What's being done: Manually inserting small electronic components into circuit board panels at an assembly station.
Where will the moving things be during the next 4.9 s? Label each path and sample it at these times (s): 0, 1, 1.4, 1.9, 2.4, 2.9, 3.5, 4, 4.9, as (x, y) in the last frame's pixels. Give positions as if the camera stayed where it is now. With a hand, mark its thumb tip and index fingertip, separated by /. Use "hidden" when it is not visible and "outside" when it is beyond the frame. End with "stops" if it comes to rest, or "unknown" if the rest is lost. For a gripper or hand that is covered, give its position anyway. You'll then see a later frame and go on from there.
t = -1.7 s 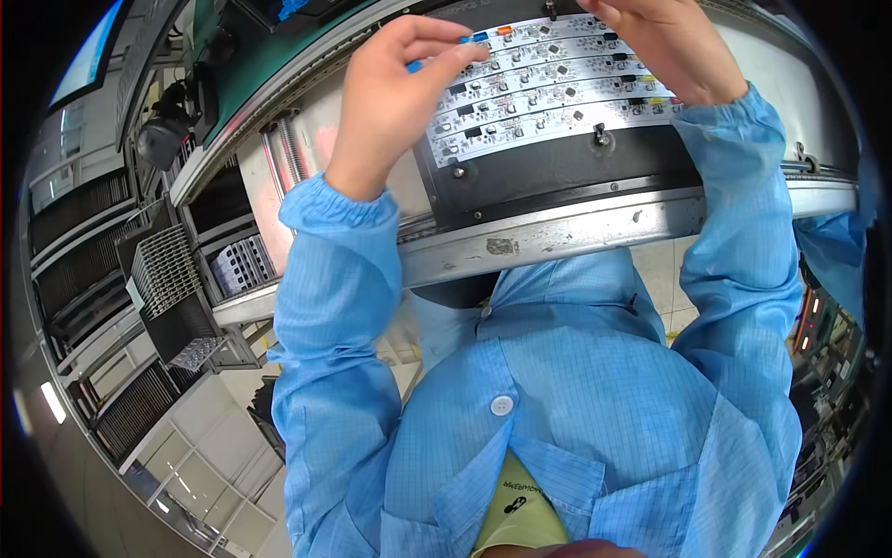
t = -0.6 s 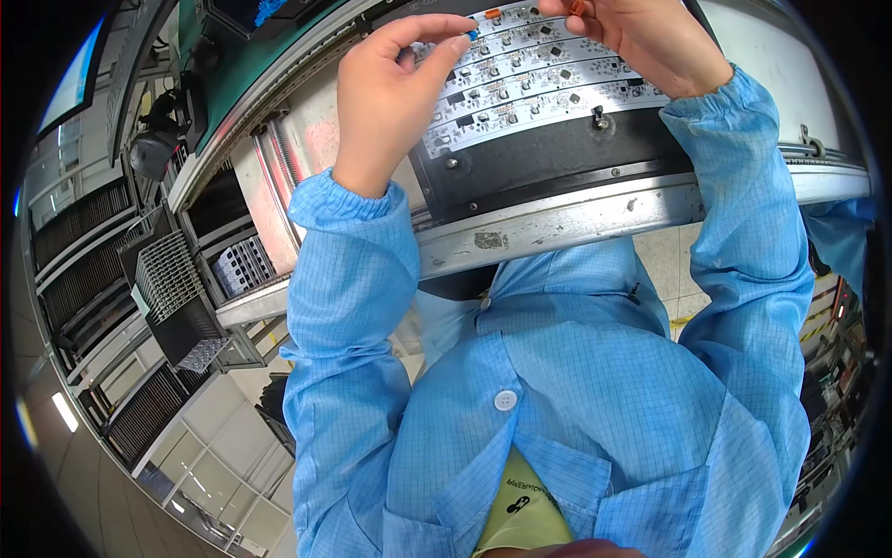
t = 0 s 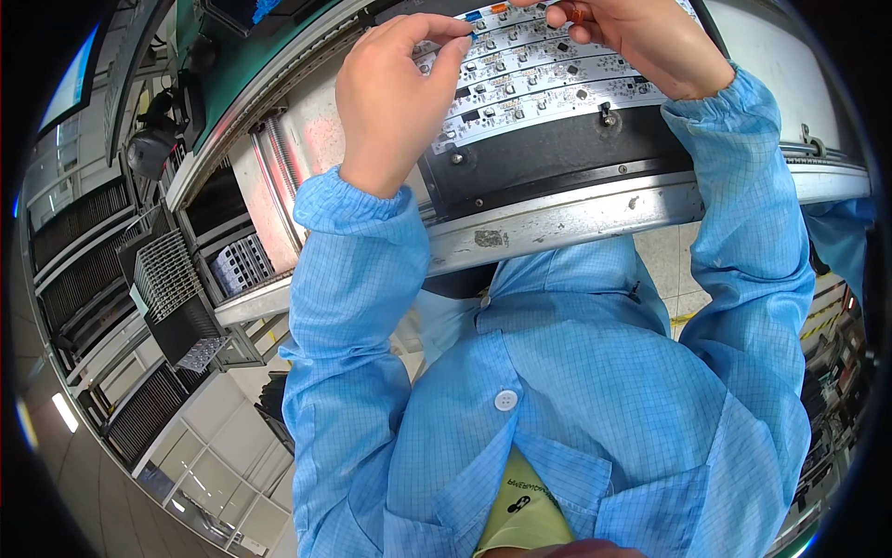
small blue component: (471, 36) (504, 51) (510, 49) (512, 43) (514, 38) (519, 41) stops
left hand: (463, 45)/(461, 35) (496, 56)/(498, 48) (507, 57)/(506, 48) (513, 38)/(511, 31) (508, 44)/(505, 33) (514, 48)/(510, 37) stops
right hand: outside outside outside outside outside outside/(532, 2) (542, 4)/(532, 3) (541, 8)/(534, 10) outside

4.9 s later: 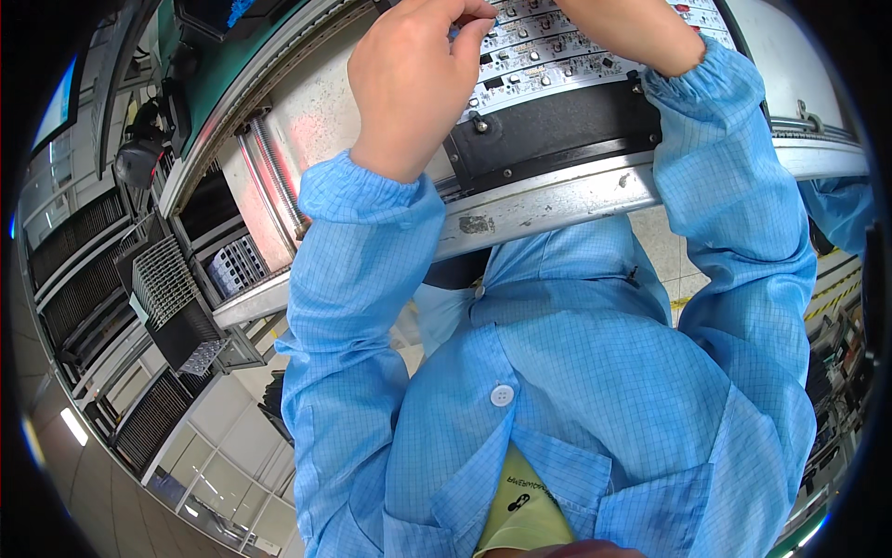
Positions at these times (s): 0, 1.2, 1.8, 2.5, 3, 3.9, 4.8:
left hand: (491, 26)/(488, 19) outside outside outside outside outside outside

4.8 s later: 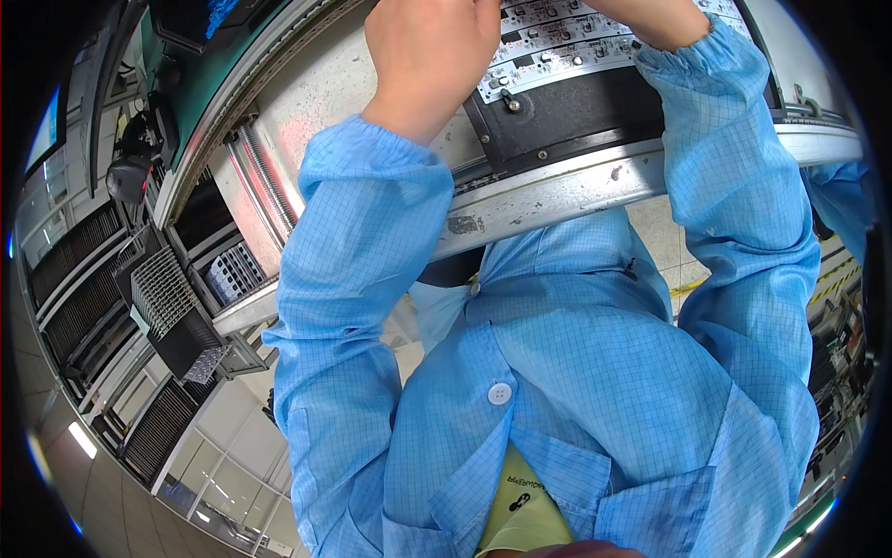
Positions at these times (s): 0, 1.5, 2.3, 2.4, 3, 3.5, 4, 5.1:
black carrier pallet with white circuit board panel: (606, 10) (565, 19) stops
small blue component: hidden (445, 71) hidden hidden hidden hidden hidden (411, 44)
left hand: outside (429, 78)/(432, 64) (412, 13)/(405, 8) (386, 25)/(379, 22) (441, 5)/outside (447, 9)/(439, 1) (427, 25)/(426, 10) (404, 55)/(397, 38)

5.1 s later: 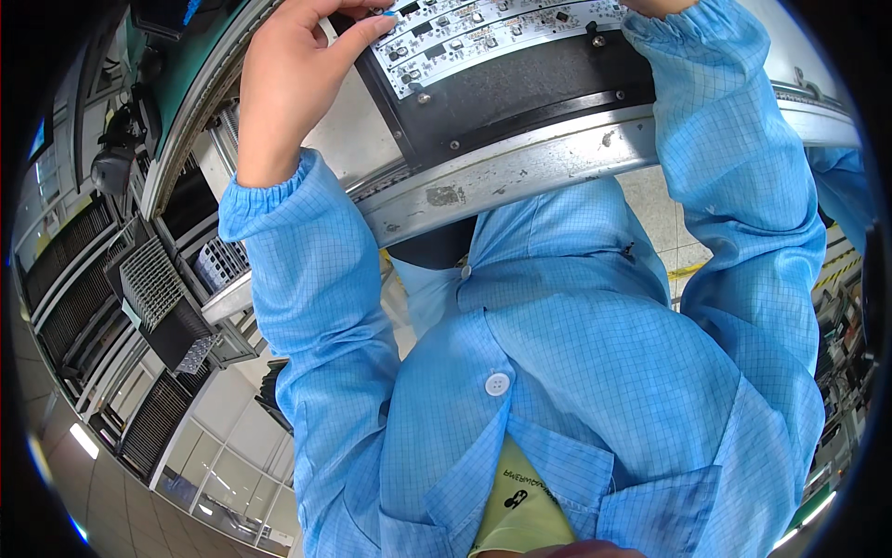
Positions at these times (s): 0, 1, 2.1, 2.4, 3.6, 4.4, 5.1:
small blue component: (390, 14) outside outside outside hidden outside outside
left hand: (383, 25)/(376, 9) outside outside (417, 1)/outside outside outside outside

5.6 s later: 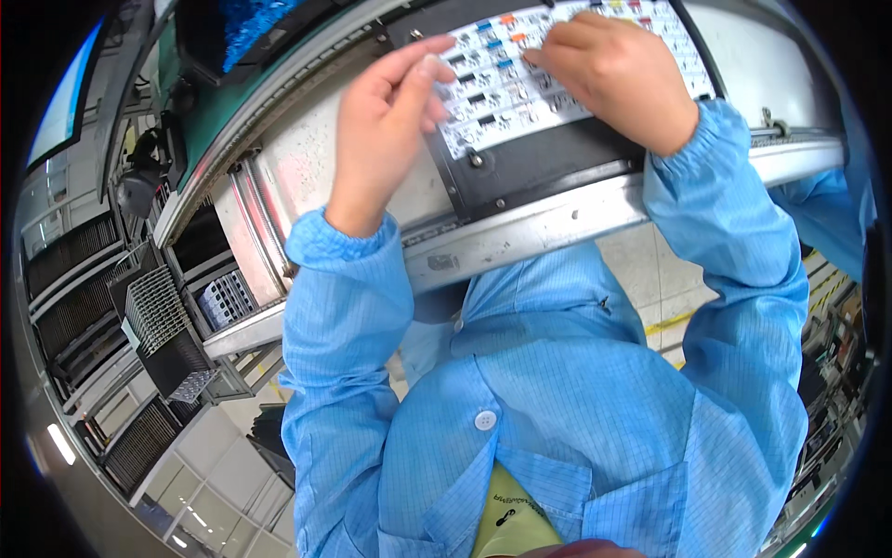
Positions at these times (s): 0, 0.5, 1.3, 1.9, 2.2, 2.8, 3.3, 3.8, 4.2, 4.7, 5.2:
small blue component: (434, 60) (434, 59) (524, 79) (545, 77) stops
small blue component: hidden hidden hidden hidden hidden hidden hidden hidden (391, 9) (482, 58) (516, 73)
small orange component: (527, 56) (540, 54) (563, 51) stops
small orange component: hidden hidden hidden (595, 46) (564, 53) (570, 69) (573, 70) (594, 65) (609, 72) stops
left hand: (433, 65)/(451, 46) (433, 69)/(440, 56) (513, 90)/(512, 80) (429, 38)/(429, 21) outside outside outside outside (378, 11)/outside (480, 72)/(495, 52) (512, 90)/(524, 66)
right hand: (559, 68)/(539, 54) outside (618, 0)/(574, 0) (585, 46)/(566, 32) (566, 67)/(559, 56) (572, 69)/(571, 56) (572, 68)/(569, 55) (580, 71)/(574, 54) (592, 33)/(564, 14) (579, 24)/(557, 20) (578, 53)/(562, 43)

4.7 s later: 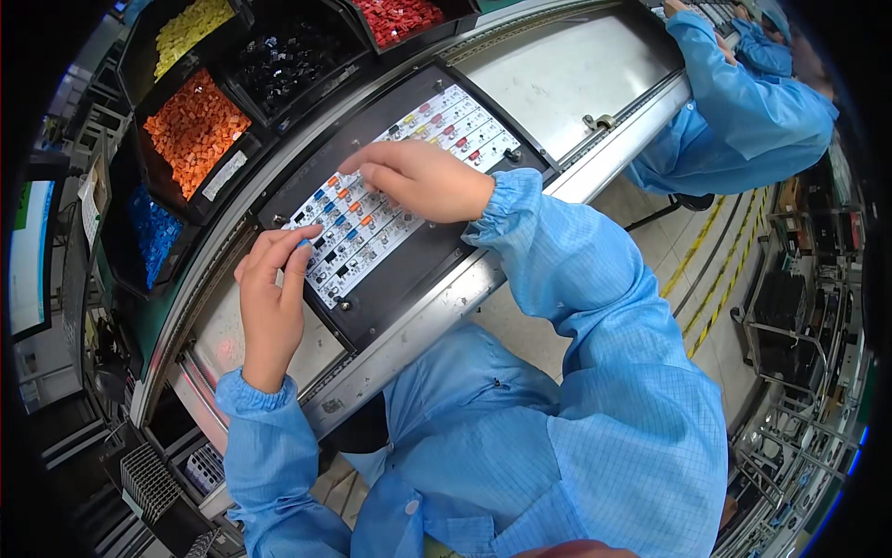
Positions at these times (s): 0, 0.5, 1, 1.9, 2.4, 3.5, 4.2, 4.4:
small blue component: (304, 241) (327, 244) (336, 244) (366, 236) (373, 234) (381, 231) stops
left hand: (306, 253)/(312, 231) (331, 257)/(333, 233) (334, 253)/(339, 239) (367, 242)/(364, 233) (372, 237)/(372, 235) (375, 233)/(377, 228) stops
right hand: (358, 176)/(349, 176) (367, 201)/(358, 195) (367, 195)/(354, 187) (366, 183)/(359, 178) (365, 184)/(362, 177) (369, 185)/(365, 178) stops

